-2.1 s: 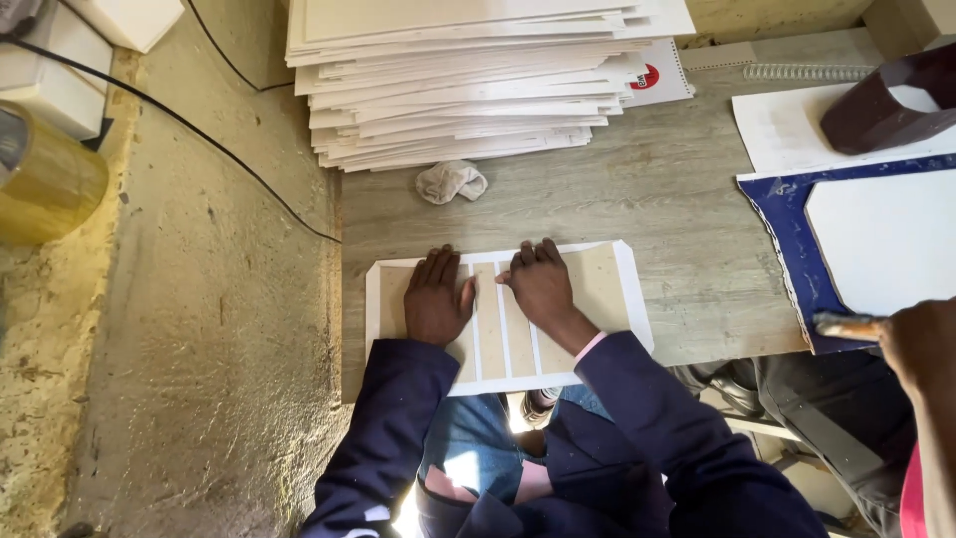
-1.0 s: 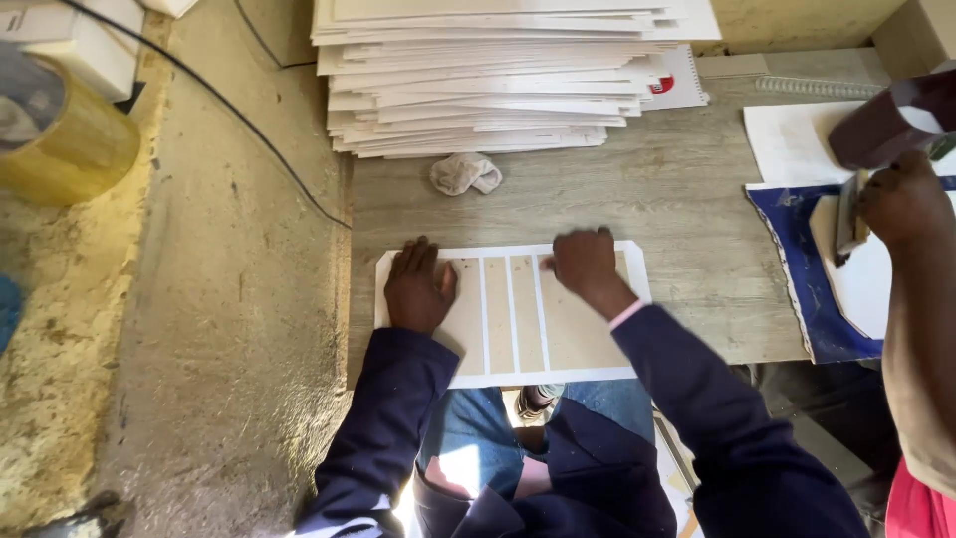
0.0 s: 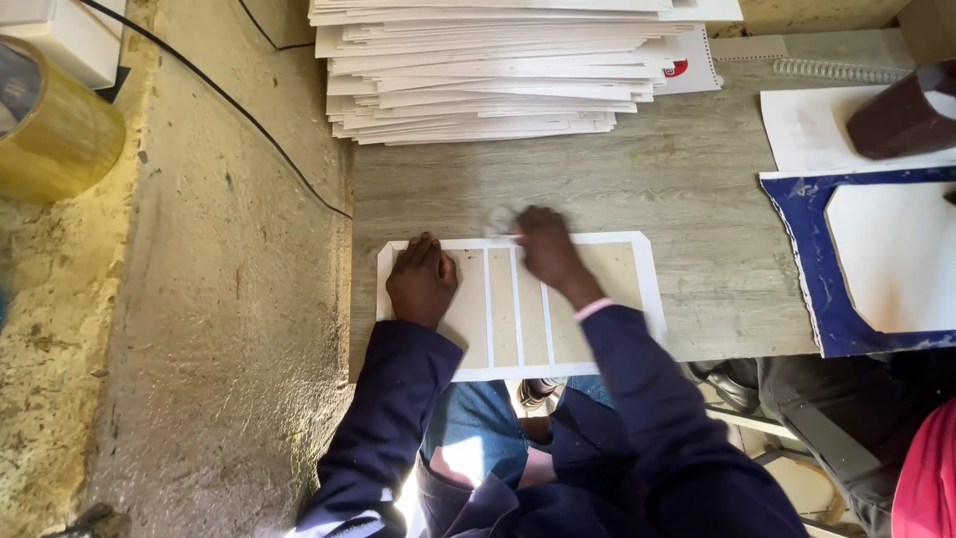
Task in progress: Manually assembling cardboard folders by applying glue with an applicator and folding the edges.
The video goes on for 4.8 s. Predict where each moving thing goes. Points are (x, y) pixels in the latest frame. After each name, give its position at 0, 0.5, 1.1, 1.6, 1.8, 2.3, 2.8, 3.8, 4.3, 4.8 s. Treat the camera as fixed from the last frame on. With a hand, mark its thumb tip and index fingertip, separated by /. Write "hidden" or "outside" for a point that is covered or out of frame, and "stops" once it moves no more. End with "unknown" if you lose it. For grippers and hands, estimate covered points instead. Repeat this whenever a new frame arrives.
white-edged cardboard folder: (517, 305) (518, 306) (518, 302) (502, 354) (525, 342) (574, 309) (516, 276) (520, 288) stops
crumpled white cloth: (503, 224) (599, 219) (494, 168) (503, 170) stops
left hand: (439, 254)/(439, 240) (442, 259)/(440, 259) (514, 414)/(511, 419) (423, 333)/(402, 320) (458, 309)/(441, 296) (487, 387)/(489, 353) (413, 231)/(407, 228) (492, 263)/(494, 239) (461, 258)/(444, 226) (433, 262)/(435, 246)
right hand: (520, 244)/(519, 229) (609, 232)/(612, 227) (507, 186)/(512, 178) (498, 268)/(501, 194) (480, 254)/(489, 216) (639, 209)/(619, 162) (610, 225)/(618, 205) (501, 257)/(511, 239) (503, 255)/(538, 230) (530, 255)/(581, 219)

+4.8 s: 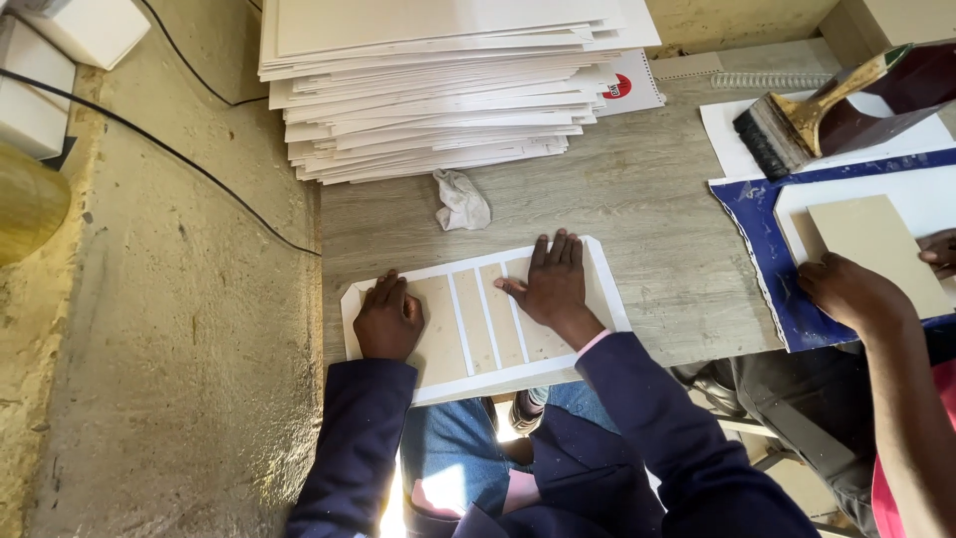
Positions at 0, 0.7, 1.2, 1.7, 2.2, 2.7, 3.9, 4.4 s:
white-edged cardboard folder: (485, 317) (486, 319) (485, 322) (485, 322) (491, 365) (490, 352) (500, 359) (503, 359)
crumpled white cloth: (462, 202) (454, 199) (576, 226) (429, 248) (430, 185) stops
left hand: (403, 296)/(404, 280) (404, 295)/(401, 275) (399, 298)/(399, 277) (404, 300)/(402, 285) (397, 416)/(385, 418) (389, 299)/(401, 287) (407, 257)/(405, 248) (406, 267)/(409, 256)
right hand: (495, 280)/(543, 241) (476, 215)/(467, 194) (582, 245)/(589, 240) (428, 268)/(434, 263) (522, 305)/(529, 300) (535, 259)/(519, 242) (543, 228)/(544, 230) (549, 226)/(554, 234)

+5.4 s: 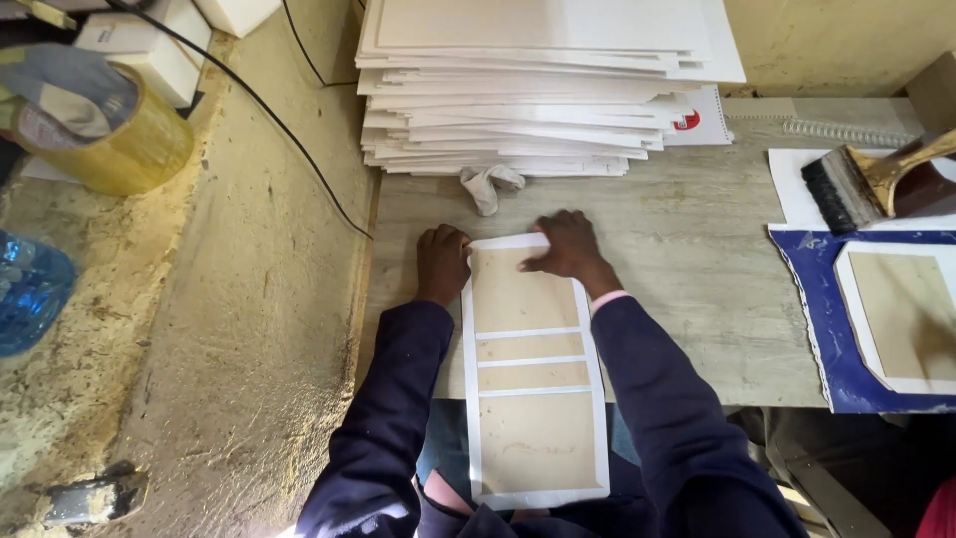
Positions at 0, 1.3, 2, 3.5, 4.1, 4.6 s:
white-edged cardboard folder: (530, 360) (530, 364) (528, 364) (545, 392) (529, 375) (525, 376)
crumpled white cloth: (488, 185) (488, 185) (581, 218) (603, 195) stops
left hand: (468, 250)/(465, 245) (489, 276)/(489, 255) (483, 278)/(486, 268) (459, 272)/(461, 257) (461, 250)/(465, 242) (452, 260)/(457, 251)
right hand: (523, 267)/(534, 233) (512, 237)/(504, 209) (583, 227)/(586, 229) (602, 269)/(595, 267) (603, 252)/(600, 256) (595, 248)/(588, 253)

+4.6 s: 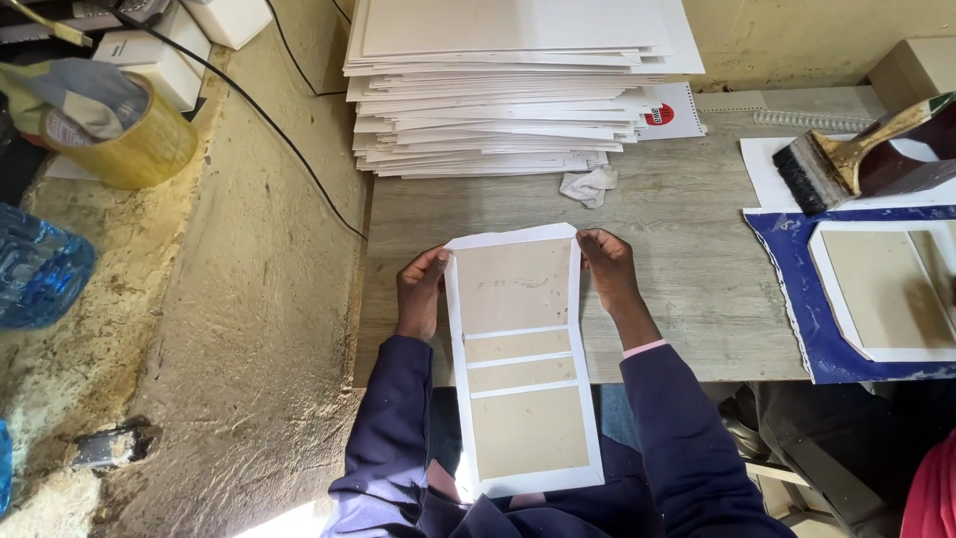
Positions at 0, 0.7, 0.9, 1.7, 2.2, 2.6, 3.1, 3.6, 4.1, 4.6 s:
white-edged cardboard folder: (520, 359) (518, 359) (518, 360) (512, 362) (518, 362) (520, 360) (519, 361) (520, 365) (526, 373) (452, 267)
crumpled white cloth: (589, 185) (589, 185) (589, 185) (589, 185) (589, 185) (589, 185) (475, 244) (627, 255) (627, 259) (631, 263)
left hand: (444, 250)/(449, 242) (444, 253)/(449, 248) (449, 256)/(453, 250) (459, 283)/(462, 267) (473, 277)/(474, 266) (475, 274)/(473, 254) (470, 278)/(476, 268) (459, 325)/(457, 330) (449, 377)/(437, 373) (444, 304)/(379, 236)
right hand: (580, 234)/(574, 239) (577, 240)/(571, 241) (575, 240)/(567, 245) (476, 275)/(486, 263) (487, 280)/(525, 244) (539, 227)/(541, 221) (470, 258)/(472, 257) (624, 265)/(627, 267) stops

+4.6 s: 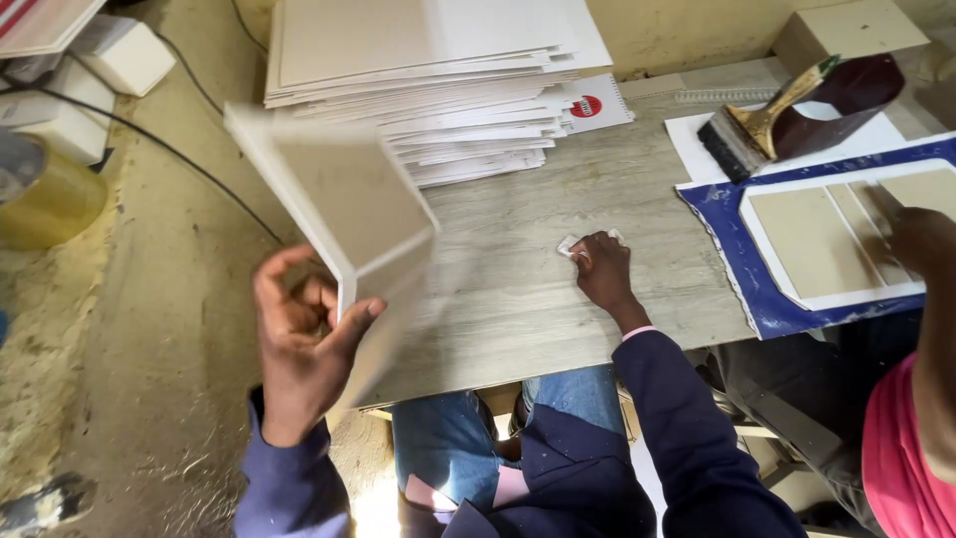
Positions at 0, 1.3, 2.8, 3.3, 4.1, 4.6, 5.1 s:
white-edged cardboard folder: (381, 269) (475, 281) stops
crumpled white cloth: (577, 245) (713, 372) (503, 265) (471, 239) (449, 240) (520, 292) (496, 267)
left hand: (378, 306)/(303, 249) (437, 300)/(414, 275) (449, 275)/(408, 257) (455, 279)/(409, 255) (431, 278)/(407, 255) stops
right hand: (571, 254)/(574, 251) (737, 378)/(741, 370) (500, 278)/(495, 273) (471, 253)/(462, 248) (450, 253)/(441, 249) (518, 301)/(518, 303) (495, 276)/(496, 277)

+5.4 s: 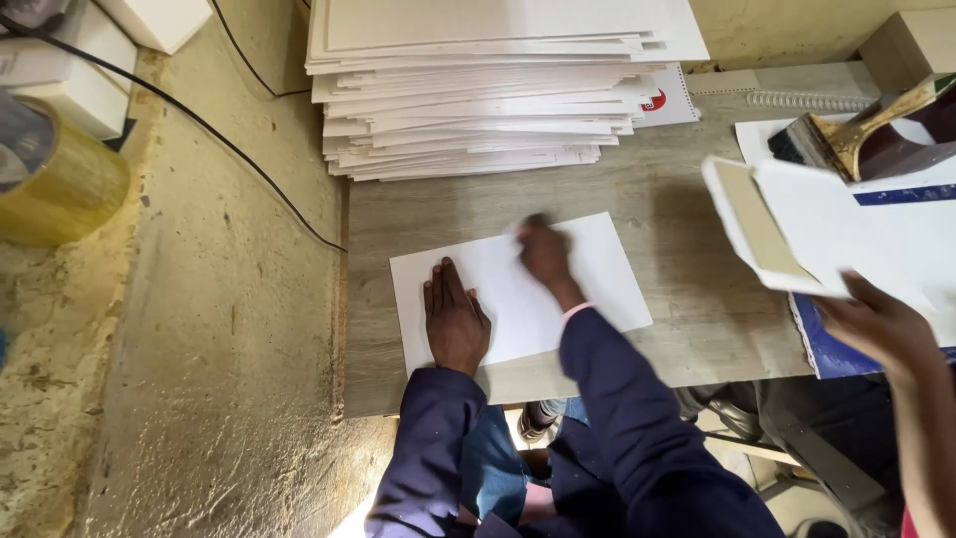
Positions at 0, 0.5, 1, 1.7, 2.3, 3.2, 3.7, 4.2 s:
white-edged cardboard folder: (520, 291) (510, 293) (506, 298) (520, 289) (511, 300) (518, 326) (627, 251) outside
crumpled white cloth: (530, 230) (632, 300) (530, 230) (401, 333) (567, 287) (359, 395) (392, 345) (392, 346)
left hand: (471, 289)/(447, 261) (476, 287)/(445, 262) (508, 321)/(500, 285) (523, 329)/(510, 307) (462, 322)/(432, 286) (348, 394)/(373, 405) (385, 348)/(388, 371) (384, 350)/(384, 363)
right hand: (523, 240)/(524, 238) (628, 309)/(631, 311) (522, 235)/(535, 233) (394, 368)/(401, 363) (563, 294)/(566, 297) (471, 423)/(479, 361) (697, 271)/(686, 273) outside/(641, 23)

